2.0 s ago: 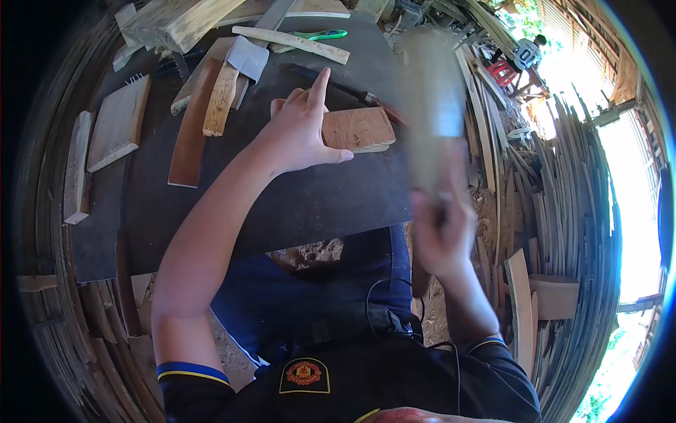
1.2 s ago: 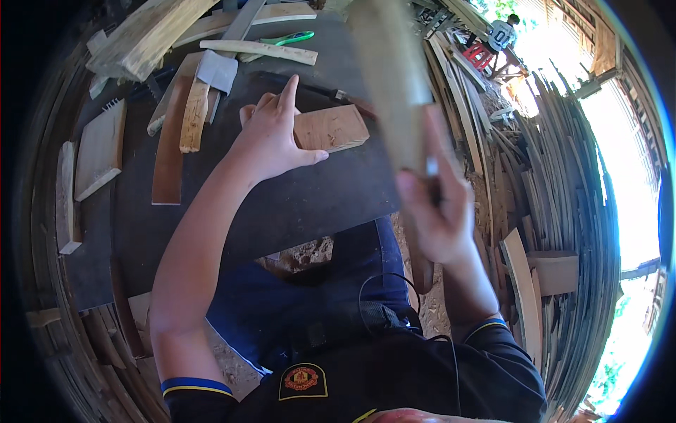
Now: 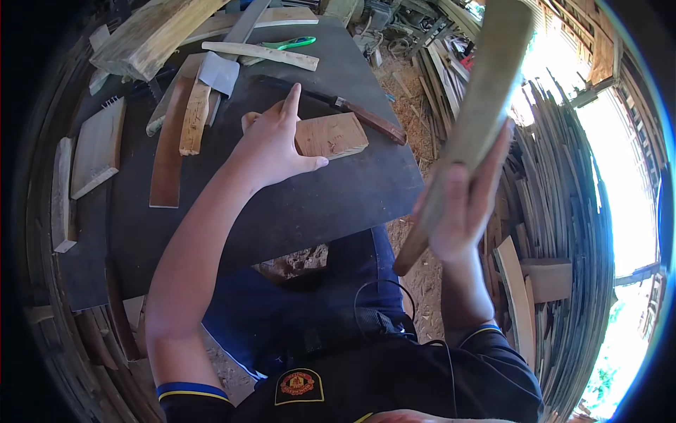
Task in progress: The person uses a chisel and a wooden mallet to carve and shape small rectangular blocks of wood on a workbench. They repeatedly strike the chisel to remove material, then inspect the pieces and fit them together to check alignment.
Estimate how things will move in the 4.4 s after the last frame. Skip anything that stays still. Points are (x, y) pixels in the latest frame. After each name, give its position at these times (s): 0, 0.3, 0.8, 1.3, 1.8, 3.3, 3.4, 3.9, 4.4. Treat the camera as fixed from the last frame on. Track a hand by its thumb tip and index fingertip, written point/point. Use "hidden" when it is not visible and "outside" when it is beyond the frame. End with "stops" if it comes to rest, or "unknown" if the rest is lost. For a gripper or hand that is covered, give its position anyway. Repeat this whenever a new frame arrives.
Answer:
long wooden stick mallet: (472, 137) (439, 150) (424, 154) (427, 158) (398, 176) (394, 165) stops
reddish-brown rectangular wood block: (331, 135) (333, 136) (333, 136) (332, 136) (328, 135) (329, 139) (326, 137) (292, 108) (306, 122)
left hand: (318, 164)/(293, 87) (320, 163)/(297, 86) (316, 165)/(292, 88) (318, 165)/(295, 89) (318, 163)/(301, 93) (317, 164)/(309, 93) (319, 162)/(308, 91) (292, 132)/(270, 74) (302, 126)/(284, 76)
right hand: (431, 171)/(460, 122) (437, 178)/(467, 122) (428, 177)/(446, 125) (423, 185)/(443, 133) (402, 186)/(415, 152) (399, 169)/(406, 140) (401, 169)/(406, 140) (390, 172)/(402, 138) (386, 179)/(388, 158)

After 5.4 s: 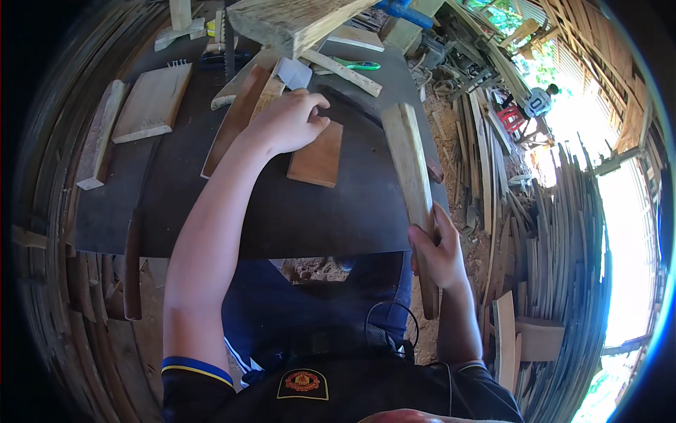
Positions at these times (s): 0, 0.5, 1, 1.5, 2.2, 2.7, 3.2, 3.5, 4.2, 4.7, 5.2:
long wooden stick mallet: (417, 199) (413, 204) (413, 207) (412, 205) (412, 201) (421, 198) (519, 197) (443, 205) (507, 199) (416, 218) (470, 194)
reddish-brown rectangular wood block: (316, 153) (321, 159) (356, 157) (356, 157) (369, 146) (368, 150) (375, 148) (373, 146) (372, 147) (365, 145) (373, 146)
left hand: (329, 122)/(324, 105) (322, 129)/(303, 124) (331, 184)/(332, 137) (333, 180)/(348, 127) (353, 170)/(353, 123) (344, 171)/(353, 103) (349, 170)/(351, 96) stops
right hand: (411, 230)/(420, 202) (413, 223)/(409, 204) (412, 221)/(408, 202) (410, 220)/(407, 199) (406, 226)/(419, 196) (409, 240)/(437, 192) (469, 225)/(504, 186) (433, 244)/(453, 202) (462, 226)/(469, 210) (415, 249)/(431, 223) (449, 242)/(457, 235)

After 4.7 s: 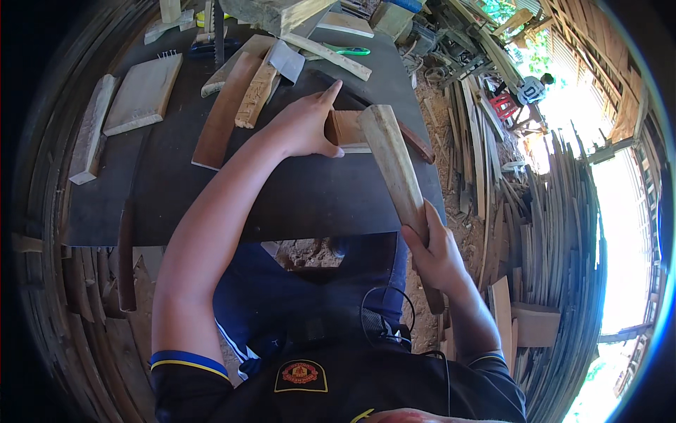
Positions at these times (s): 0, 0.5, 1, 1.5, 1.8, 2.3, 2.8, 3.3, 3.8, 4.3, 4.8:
long wooden stick mallet: (407, 199) (461, 172) (524, 173) (424, 188) (564, 200) (552, 184) (524, 175) (505, 175) (472, 179) (435, 185) (418, 124)
reddish-brown rectangular wood block: (353, 128) (361, 128) (358, 128) (355, 128) (357, 128) (355, 127) (353, 128) (354, 127) (355, 126) (359, 125) (334, 84)
left hand: (335, 154)/(334, 80) (334, 151)/(335, 78) (334, 152)/(332, 78) (333, 153)/(333, 77) (331, 153)/(330, 79) (330, 155)/(330, 81) (327, 153)/(328, 79) (329, 153)/(330, 81) (331, 156)/(332, 81) (333, 144)/(335, 102) (309, 76)/(307, 90)
right hand: (407, 230)/(422, 204) (441, 221)/(448, 214) (499, 220)/(499, 207) (423, 231)/(441, 212) (517, 200)/(518, 189) (523, 195)/(526, 184) (494, 195)/(504, 183) (484, 204)/(493, 191) (461, 213)/(468, 202) (427, 209)/(432, 204) (411, 141)/(425, 128)

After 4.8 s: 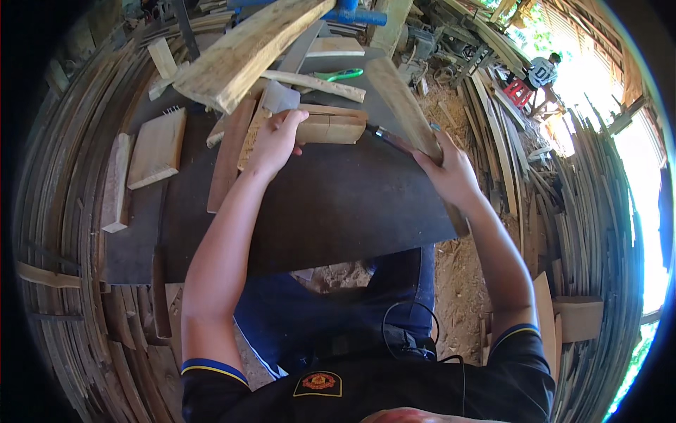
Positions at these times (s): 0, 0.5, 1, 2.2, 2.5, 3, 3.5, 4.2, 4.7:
long wooden stick mallet: (420, 137) (380, 108) stops
reddish-brown rectangular wood block: (332, 113) (324, 97) (316, 116) (321, 137) (327, 127) (328, 126) (340, 125) stops
small pale wood block: (313, 130) (306, 118) (293, 128) (303, 135) (303, 132) (302, 126) (297, 121) (302, 123) (290, 126)
small pale wood block: (346, 130) (340, 113) (323, 142) (304, 169) (307, 166) (308, 167) (312, 153) stops
left hand: (305, 111)/(308, 122) (291, 103)/(297, 109) (282, 114)/(282, 86) (306, 108)/(309, 109) (306, 109)/(308, 121) (319, 124)/(306, 108) (307, 121)/(297, 112) (307, 138)/(297, 114) (298, 151)/(288, 117)
right hand: (417, 156)/(431, 139) (365, 101)/(373, 91) (331, 152)/(339, 100) (319, 163)/(322, 114) (324, 162)/(330, 107) (323, 161)/(326, 112) (336, 132)/(334, 104) (332, 142)/(331, 108) (335, 141)/(334, 105)

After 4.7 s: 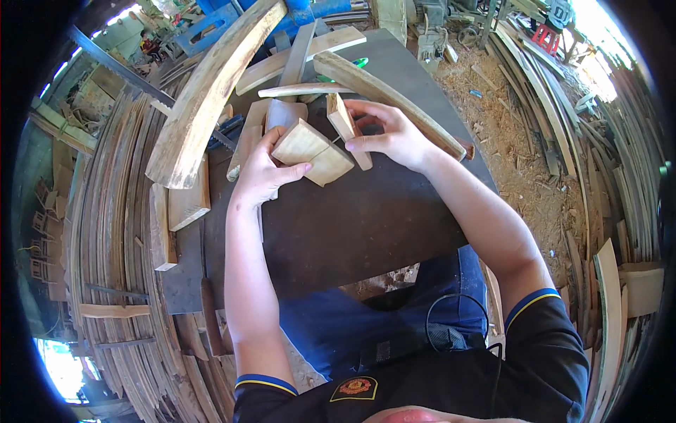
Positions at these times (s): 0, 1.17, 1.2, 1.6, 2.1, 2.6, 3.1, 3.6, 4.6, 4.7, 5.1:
small pale wood block: (299, 144) (302, 143) (303, 144) (307, 141) (313, 140) (299, 134) (308, 133) (308, 132) (313, 139) stops
left hand: (312, 167)/(297, 133) (314, 169)/(303, 138) (316, 169)/(303, 138) (320, 166)/(304, 135) (317, 162)/(312, 136) (309, 150)/(300, 130) (317, 152)/(305, 130) (317, 150)/(306, 130) (340, 155)/(324, 125) stops
right hand: (346, 148)/(339, 108) (346, 154)/(342, 106) (346, 154)/(343, 105) (347, 159)/(344, 109) (351, 161)/(336, 113) (354, 141)/(347, 104) (351, 149)/(348, 106) (353, 148)/(350, 105) (351, 159)/(348, 112) stops

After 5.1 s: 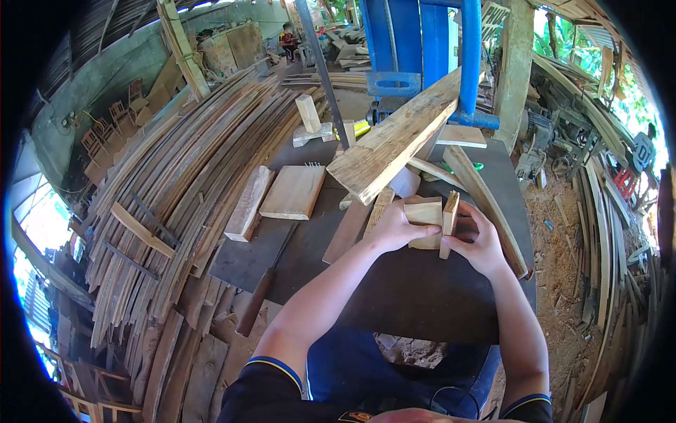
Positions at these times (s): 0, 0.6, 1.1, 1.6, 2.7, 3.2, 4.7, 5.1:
reddish-brown rectangular wood block: (450, 222) (449, 223) (448, 223) (454, 220) (455, 218) (452, 219) (513, 187) (482, 183)
small pale wood block: (424, 213) (423, 214) (423, 214) (431, 205) (432, 197) (429, 199) (453, 185) (453, 185)
small pale wood block: (426, 241) (425, 240) (425, 240) (427, 232) (425, 226) (423, 230) (433, 235) (433, 234)
left hand: (438, 234)/(433, 204) (438, 234)/(432, 207) (437, 235)/(433, 209) (440, 231)/(433, 198) (438, 233)/(427, 200) (431, 241)/(417, 200) (432, 235)/(429, 219) (433, 234)/(428, 218)
right hand: (443, 241)/(456, 203) (443, 240)/(456, 204) (443, 240)/(455, 203) (447, 233)/(458, 201) (452, 227)/(456, 200) (451, 230)/(454, 201) (511, 188)/(518, 188) (486, 211)/(500, 189)

